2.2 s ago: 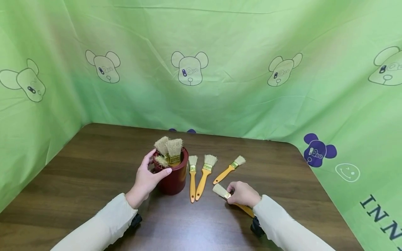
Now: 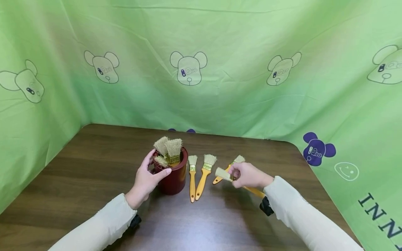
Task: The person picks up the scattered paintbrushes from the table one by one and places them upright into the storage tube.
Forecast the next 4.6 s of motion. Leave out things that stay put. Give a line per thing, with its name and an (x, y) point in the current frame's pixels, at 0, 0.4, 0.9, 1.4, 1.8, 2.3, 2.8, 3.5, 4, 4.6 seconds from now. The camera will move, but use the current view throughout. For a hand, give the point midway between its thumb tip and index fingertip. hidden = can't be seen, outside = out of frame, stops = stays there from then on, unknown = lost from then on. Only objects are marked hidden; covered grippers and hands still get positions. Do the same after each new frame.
yellow-handled paintbrush: (237, 181) (232, 164) (227, 152) (223, 144) (212, 138) (198, 131) (189, 132) (183, 143) (182, 144) (178, 153)
right hand: (243, 181) (237, 159) (236, 145) (234, 138) (225, 133) (212, 125) (202, 125) (193, 136) (193, 140) (195, 141)

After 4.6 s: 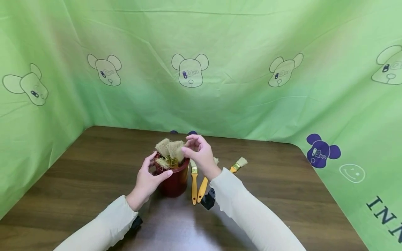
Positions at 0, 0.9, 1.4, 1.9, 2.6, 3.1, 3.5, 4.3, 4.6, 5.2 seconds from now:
yellow-handled paintbrush: (180, 155) (170, 159) stops
yellow-handled paintbrush: (234, 169) (234, 169) (230, 173) (232, 178) (249, 190) (247, 190) (247, 190) (247, 189) (247, 189) (241, 175)
right hand: (196, 142) (240, 152) (235, 171) (243, 182) (262, 185) (256, 179) (254, 185) (253, 188) (252, 188) (245, 170)

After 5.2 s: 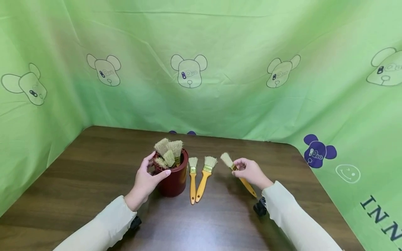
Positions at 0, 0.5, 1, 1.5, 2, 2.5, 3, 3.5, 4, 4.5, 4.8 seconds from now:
yellow-handled paintbrush: (239, 174) (228, 161) (220, 150) (212, 136) (195, 135) (189, 144) (184, 150) (175, 157) stops
right hand: (243, 170) (239, 157) (235, 146) (225, 131) (208, 130) (201, 139) (197, 144) (213, 139) (218, 162) (209, 191) (221, 196)

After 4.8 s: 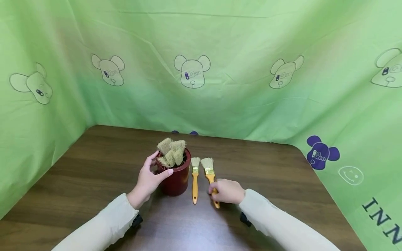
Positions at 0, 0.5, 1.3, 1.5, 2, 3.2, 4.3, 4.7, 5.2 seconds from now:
wide yellow-handled paintbrush: (212, 182) (231, 189) (230, 189) (230, 189) (230, 184) (223, 139) (200, 129) (194, 133) (192, 141)
right hand: (223, 196) (253, 198) (231, 185) (230, 187) (232, 183) (234, 134) (213, 121) (206, 127) (204, 135)

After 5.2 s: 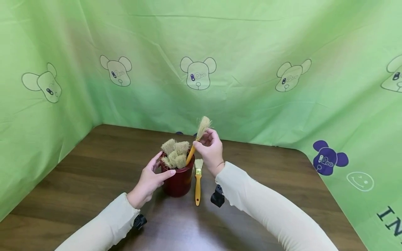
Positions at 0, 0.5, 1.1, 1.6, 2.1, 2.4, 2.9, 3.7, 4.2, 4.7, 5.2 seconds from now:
wide yellow-handled paintbrush: (197, 142) (194, 145) (192, 147) (189, 148) (182, 151) stops
narrow yellow-handled paintbrush: (198, 182) (198, 182) (198, 182) (198, 182) (198, 182) (198, 182) (205, 184) (234, 198) stops
right hand: (209, 136) (204, 140) (202, 144) (202, 148) (211, 153) (208, 177) (227, 195) (237, 191) (235, 194) stops

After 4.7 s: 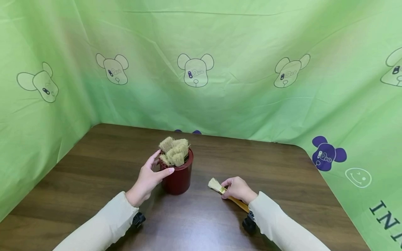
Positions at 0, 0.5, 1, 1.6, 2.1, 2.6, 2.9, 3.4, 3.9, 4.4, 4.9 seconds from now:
narrow yellow-handled paintbrush: (231, 196) (231, 196) (231, 186) (225, 163) (212, 146) (216, 129) (212, 127) (202, 137) (200, 140) (192, 144) (187, 147)
right hand: (232, 194) (233, 192) (234, 185) (227, 158) (220, 139) (228, 123) (225, 121) (215, 130) (212, 133) (202, 140) (196, 151)

